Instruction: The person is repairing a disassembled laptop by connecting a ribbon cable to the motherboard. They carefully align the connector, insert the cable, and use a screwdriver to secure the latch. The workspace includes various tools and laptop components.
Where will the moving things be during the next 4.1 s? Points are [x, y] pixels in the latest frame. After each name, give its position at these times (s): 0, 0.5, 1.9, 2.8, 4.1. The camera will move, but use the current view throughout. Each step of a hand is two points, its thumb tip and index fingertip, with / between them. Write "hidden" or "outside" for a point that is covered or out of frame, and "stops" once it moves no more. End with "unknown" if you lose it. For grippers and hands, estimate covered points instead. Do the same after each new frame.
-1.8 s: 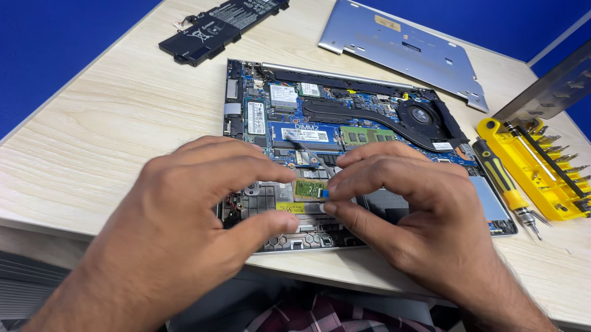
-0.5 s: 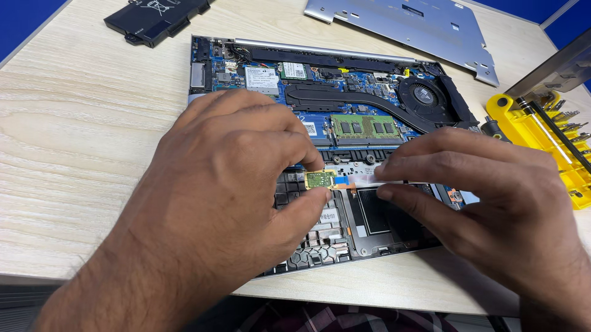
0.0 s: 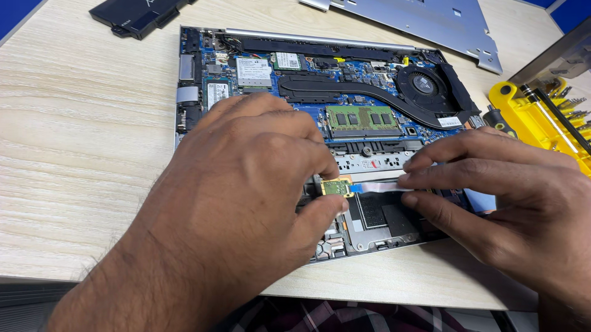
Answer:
white ribbon cable with small green circuit board: [388, 186] [440, 239] [403, 203] [351, 163] [419, 179]
left hand: [335, 208]/[319, 182] [381, 257]/[360, 239] [334, 231]/[314, 207] [264, 172]/[253, 154] [344, 195]/[322, 164]
right hand: [414, 197]/[410, 180] [446, 255]/[442, 226] [416, 219]/[420, 183] [403, 174]/[403, 158] [470, 197]/[482, 182]

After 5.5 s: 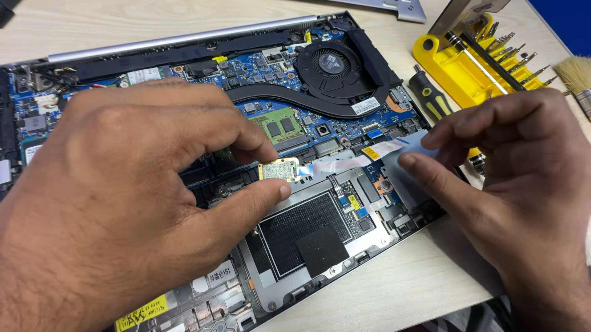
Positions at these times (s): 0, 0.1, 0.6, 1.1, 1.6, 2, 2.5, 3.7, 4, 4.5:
white ribbon cable with small green circuit board: [353, 162] [349, 165] [350, 182] [380, 188] [389, 205] [358, 231] [327, 181] [246, 166] [251, 168] [235, 153]
left hand: [267, 190]/[248, 156] [263, 193]/[247, 160] [270, 226]/[237, 198] [276, 302]/[234, 272] [99, 217]/[94, 197] [86, 207]/[83, 184] [92, 215]/[79, 210] [212, 197]/[208, 167] [213, 202]/[207, 163] [171, 170]/[189, 170]
right hand: [418, 164]/[475, 128] [414, 150]/[469, 108] [399, 160]/[421, 121] [390, 156]/[382, 133] [384, 155]/[366, 131] [320, 161]/[316, 130] [310, 131]/[327, 108] [253, 153]/[241, 131] [250, 160]/[241, 130] [249, 158]/[265, 152]

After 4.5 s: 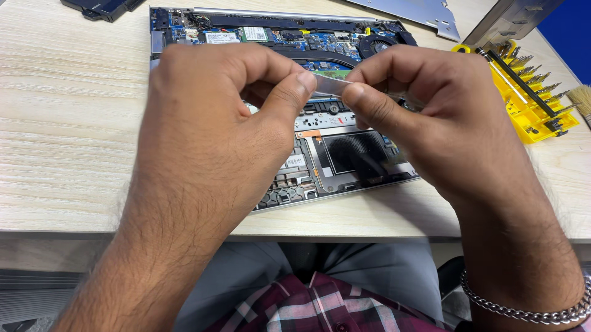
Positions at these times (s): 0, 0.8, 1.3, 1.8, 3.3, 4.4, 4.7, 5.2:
white ribbon cable with small green circuit board: [338, 87] [334, 88] [300, 54] [300, 94] [279, 166] [279, 168] stops
left hand: [307, 81]/[307, 92] [309, 89]/[312, 98] [275, 47]/[281, 48] [263, 139]/[283, 117] [207, 140]/[202, 135] [208, 139]/[208, 136] [205, 141]/[208, 137] [210, 141]/[206, 142]
right hand: [344, 95]/[348, 100] [346, 95]/[345, 109] [311, 60]/[309, 48] [312, 111]/[305, 72] [231, 146]/[252, 147] [230, 148]/[252, 153] [229, 151]/[245, 149] [237, 147]/[254, 151]

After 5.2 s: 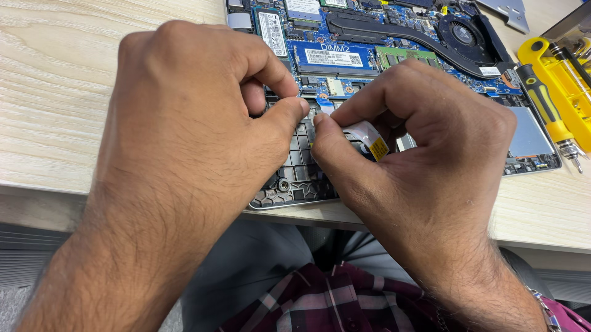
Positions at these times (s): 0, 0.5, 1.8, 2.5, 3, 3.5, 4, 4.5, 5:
white ribbon cable with small green circuit board: [377, 148] [371, 149] [367, 154] [361, 151] [358, 153] [358, 153] stops
left hand: [288, 105]/[284, 106] [289, 109]/[291, 111] [291, 94]/[273, 90] [287, 75]/[281, 70] [287, 77]/[279, 69] [285, 76]/[283, 69] stops
right hand: [326, 115]/[350, 122] [322, 119]/[347, 127] [322, 121]/[344, 122] [322, 121]/[342, 117] [314, 121]/[333, 110] [315, 125]/[321, 112] [312, 123]/[320, 113] [308, 124]/[318, 100] [308, 124]/[319, 104]

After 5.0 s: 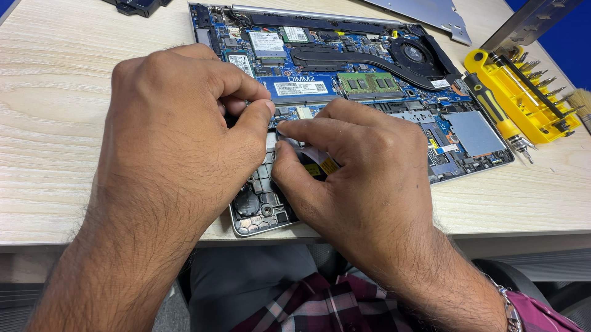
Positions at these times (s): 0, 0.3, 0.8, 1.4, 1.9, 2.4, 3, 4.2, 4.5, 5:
white ribbon cable with small green circuit board: [328, 164] [329, 164] [326, 169] [330, 162] [329, 161] [327, 163] [331, 160] [320, 146] [301, 110] [344, 165]
left hand: [259, 108]/[258, 104] [260, 109]/[258, 108] [263, 114]/[259, 110] [257, 117]/[258, 112] [256, 120]/[260, 115] [256, 117]/[261, 113] [257, 122]/[259, 115] [258, 120]/[260, 115] [266, 117]/[269, 99] [291, 120]/[280, 116]
right hand: [282, 148]/[290, 130] [283, 145]/[290, 129] [283, 147]/[288, 128] [285, 141]/[294, 130] [284, 143]/[294, 131] [281, 144]/[287, 131] [283, 140]/[292, 130] [290, 133]/[295, 126] [312, 116]/[313, 103] [360, 83]/[336, 92]

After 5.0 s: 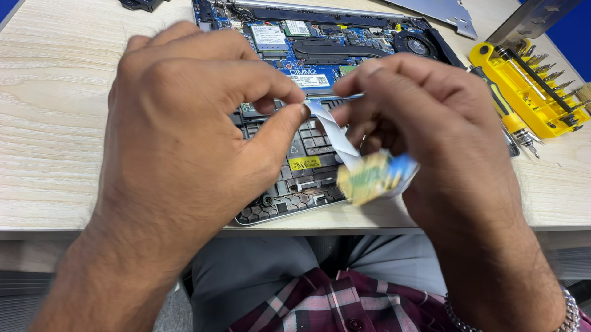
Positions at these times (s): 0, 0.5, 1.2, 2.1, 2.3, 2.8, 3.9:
white ribbon cable with small green circuit board: [351, 159] [383, 97] [352, 142] [355, 126] [352, 131] [355, 106] [342, 71]
left hand: [297, 112]/[286, 108] [288, 126]/[288, 110] [257, 111]/[263, 100] [253, 111]/[265, 100] [253, 112]/[265, 97] stops
right hand: [369, 74]/[343, 84] [320, 125]/[327, 108] [314, 138]/[310, 115] [300, 135]/[297, 112] [298, 134]/[292, 108] [296, 122]/[299, 105] [295, 110]/[292, 96]

